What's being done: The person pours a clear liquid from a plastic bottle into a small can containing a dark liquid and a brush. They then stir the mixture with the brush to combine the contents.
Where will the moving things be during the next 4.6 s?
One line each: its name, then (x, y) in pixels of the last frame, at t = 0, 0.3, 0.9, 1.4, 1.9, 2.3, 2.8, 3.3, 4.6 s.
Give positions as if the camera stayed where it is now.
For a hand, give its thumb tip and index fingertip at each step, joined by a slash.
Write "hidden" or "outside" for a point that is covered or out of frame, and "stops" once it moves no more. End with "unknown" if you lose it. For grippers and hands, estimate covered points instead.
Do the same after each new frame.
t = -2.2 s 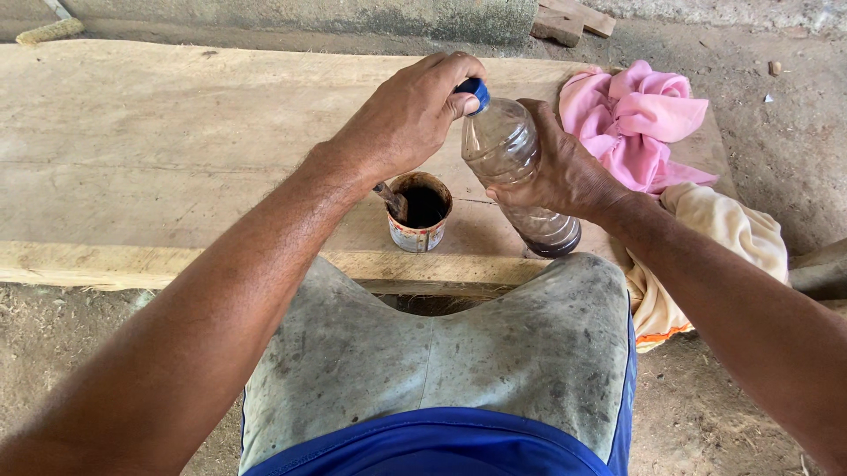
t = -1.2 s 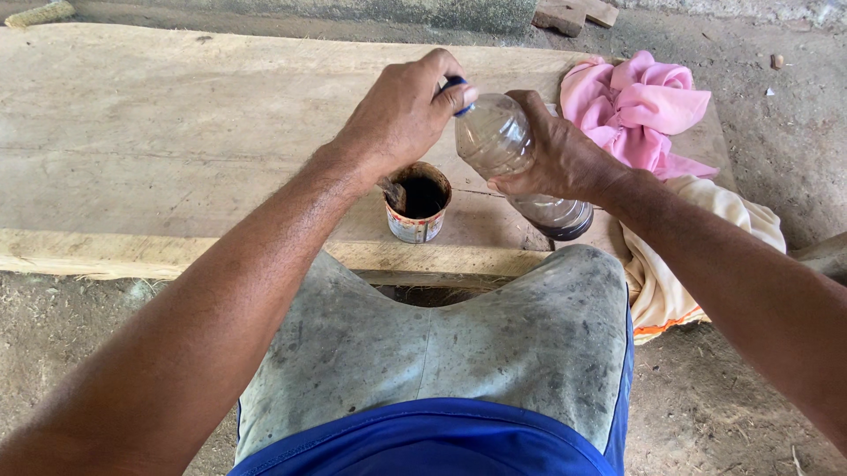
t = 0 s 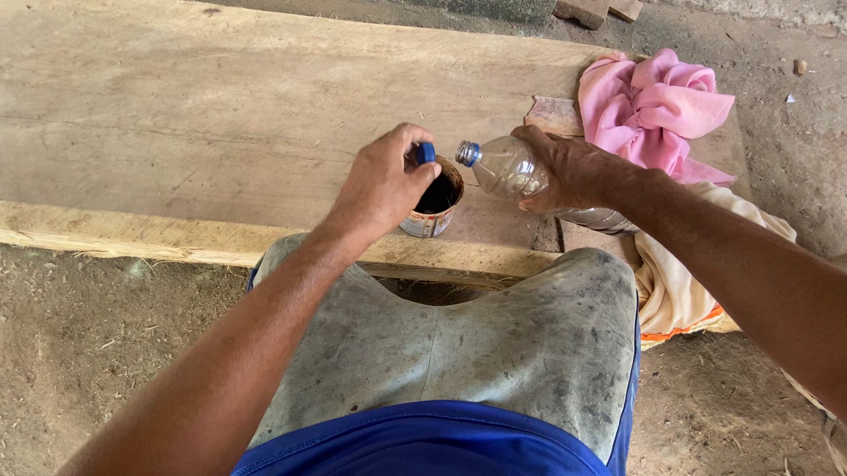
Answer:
clear plastic bottle: (545, 182) (545, 188) (543, 188) (549, 186) (551, 184) (553, 182) (554, 180) (558, 178) (574, 175)
blue bottle cap: (425, 153) (421, 180) (420, 185) stops
left hand: (437, 168)/(431, 145) (432, 194)/(425, 169) (429, 201)/(425, 177) stops
right hand: (525, 209)/(520, 135) (527, 216)/(515, 147) (526, 218)/(511, 147) (531, 218)/(513, 147) (530, 218)/(512, 147) (532, 217)/(513, 147) (534, 217)/(514, 148) (536, 216)/(514, 150) (545, 211)/(524, 149)

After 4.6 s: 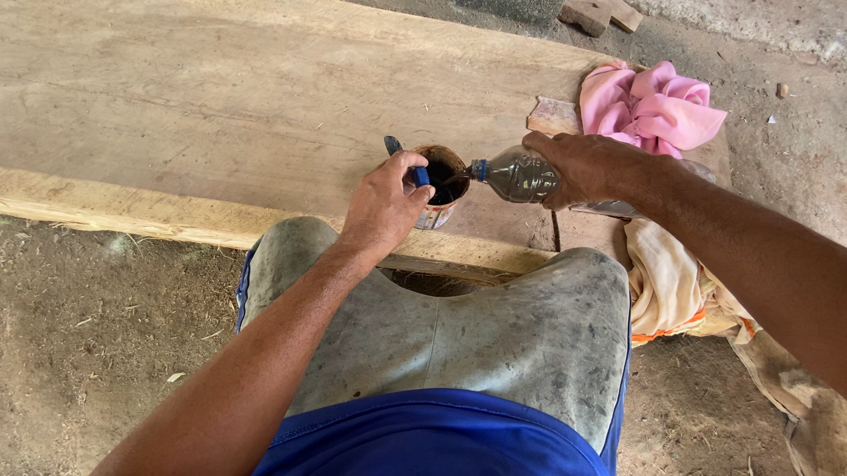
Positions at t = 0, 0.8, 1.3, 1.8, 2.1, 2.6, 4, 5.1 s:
clear plastic bottle: (576, 177) (578, 175) (580, 174) (575, 178) (549, 180) (535, 174) (500, 158) (511, 151)
blue bottle cap: (420, 176) (419, 175) (419, 175) (420, 176) (430, 148) (449, 120) (487, 71) (515, 63)
left hand: (428, 191)/(423, 167) (428, 190)/(424, 166) (429, 190)/(422, 165) (429, 189)/(424, 165) (440, 164)/(434, 144) (453, 136)/(446, 114) (497, 83)/(496, 67) (525, 83)/(525, 54)
right hand: (544, 211)/(528, 147) (548, 210)/(532, 147) (549, 209)/(529, 147) (543, 213)/(528, 146) (527, 207)/(525, 132) (517, 204)/(527, 117) (470, 181)/(514, 102) (477, 173)/(531, 98)

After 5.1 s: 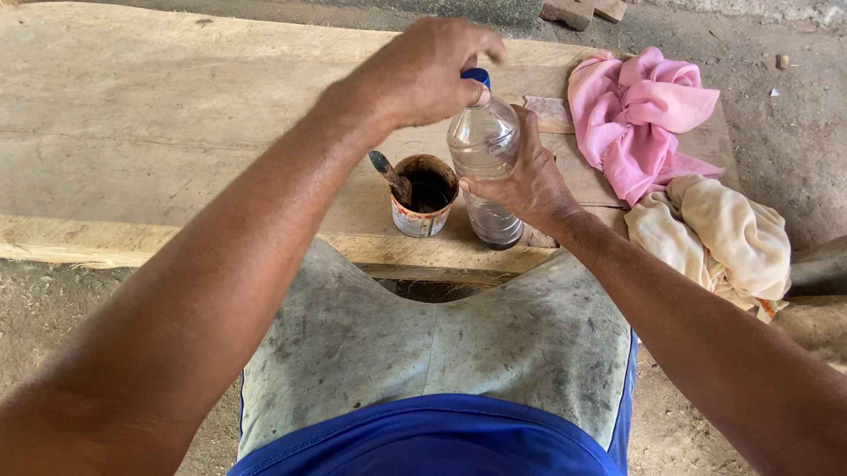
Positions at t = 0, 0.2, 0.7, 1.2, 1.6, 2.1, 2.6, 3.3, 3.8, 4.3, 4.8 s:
clear plastic bottle: (488, 161) (491, 161) (496, 159) (500, 156) (524, 140) (537, 151) (527, 148) stops
blue bottle cap: (475, 79) (479, 72) (491, 70) (502, 69) (552, 55) (575, 83) (565, 91) stops
small dark-handled paintbrush: (393, 177) (393, 177) (393, 177) (393, 177) (393, 177) (394, 180) (398, 173) (420, 174) (423, 177) (423, 195) (418, 182)
left hand: (494, 95)/(491, 67) (492, 86)/(470, 73) (503, 94)/(482, 75) (514, 89)/(495, 75) (487, 65)/(482, 19) (390, 160)/(382, 149) (411, 153)/(407, 151) (395, 182)/(394, 185) (391, 190)/(390, 190) (387, 195)/(388, 204) (385, 197)/(385, 200)
right hand: (462, 186)/(505, 107) (464, 183)/(504, 110) (468, 181)/(515, 102) (474, 183)/(519, 105) (492, 164)/(552, 98) (504, 173)/(560, 119) (457, 216)/(477, 188) (418, 171)/(423, 168) (423, 182)/(427, 173) (419, 199)/(421, 192) (417, 187)/(417, 177)

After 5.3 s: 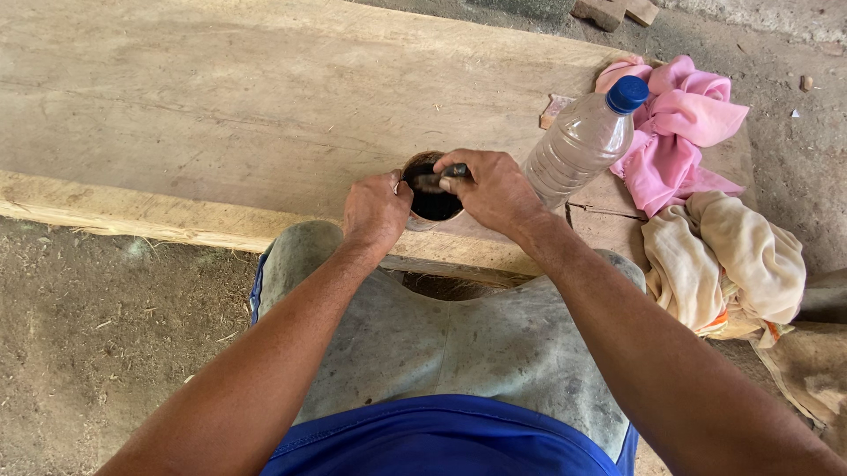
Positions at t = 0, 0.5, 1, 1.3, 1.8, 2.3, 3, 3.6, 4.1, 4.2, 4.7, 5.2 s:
small dark-handled paintbrush: (442, 176) (449, 190) (446, 172) (449, 194) (452, 173) (448, 175) (445, 173) (452, 188) (451, 184) (452, 190) (456, 180) (449, 185)
left hand: (404, 188)/(399, 179) (404, 185)/(397, 177) (406, 186)/(402, 180) (406, 183)/(398, 180) (406, 186)/(400, 189) (408, 187)/(405, 193) (407, 186)/(404, 195) (409, 186)/(402, 181) (408, 188)/(404, 195) stops
right hand: (444, 190)/(441, 179) (449, 190)/(451, 185) (445, 180)/(446, 168) (447, 193)/(450, 188) (450, 170)/(453, 165) (449, 172)/(451, 169) (449, 180)/(449, 170) (457, 181)/(457, 182) (452, 187)/(454, 177) (450, 192)/(453, 184) (454, 175)/(460, 171) (449, 183)/(448, 177)

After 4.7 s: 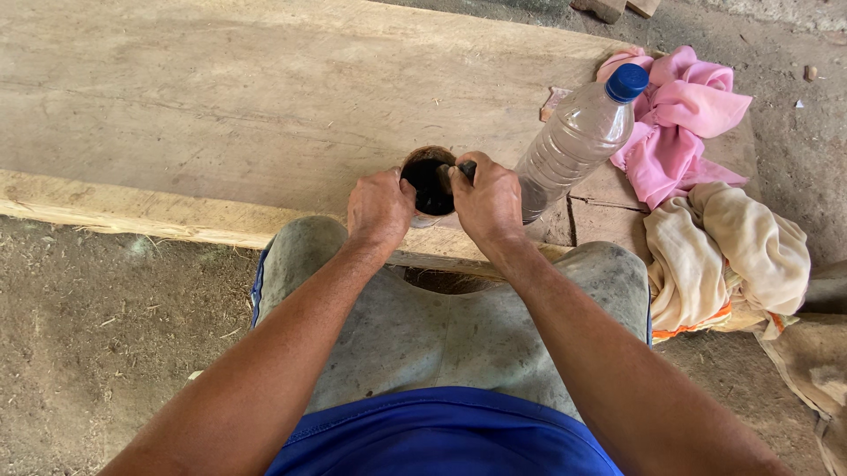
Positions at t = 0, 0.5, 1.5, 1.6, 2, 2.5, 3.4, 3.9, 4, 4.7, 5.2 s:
right hand: (452, 169)/(459, 164) (447, 176)/(447, 171) (444, 183)/(451, 173) (451, 191)/(458, 183) (463, 168)/(460, 174) (454, 179)/(460, 175) (446, 181)/(443, 166) (445, 181)/(444, 175) (445, 177)/(444, 169) (458, 174)/(455, 182) (448, 181)/(451, 183)

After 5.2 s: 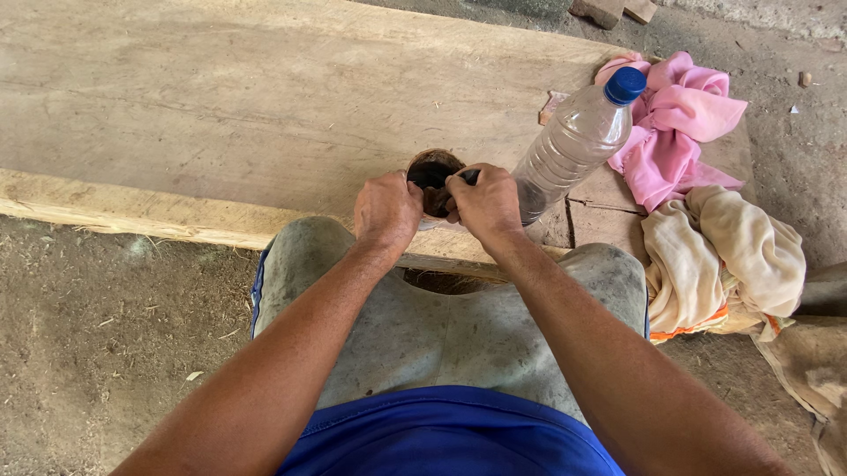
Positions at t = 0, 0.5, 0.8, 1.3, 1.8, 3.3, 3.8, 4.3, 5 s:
small dark-handled paintbrush: (450, 188) (445, 169) (451, 188) (454, 175) (448, 174) (448, 171) (447, 182) (452, 186) (453, 192)
right hand: (451, 182)/(453, 185) (447, 177)/(447, 164) (452, 186)/(453, 182) (455, 177)/(456, 167) (448, 172)/(445, 168) (449, 175)/(450, 165) (447, 180)/(447, 177) (450, 188)/(459, 178) (454, 186)/(453, 188)

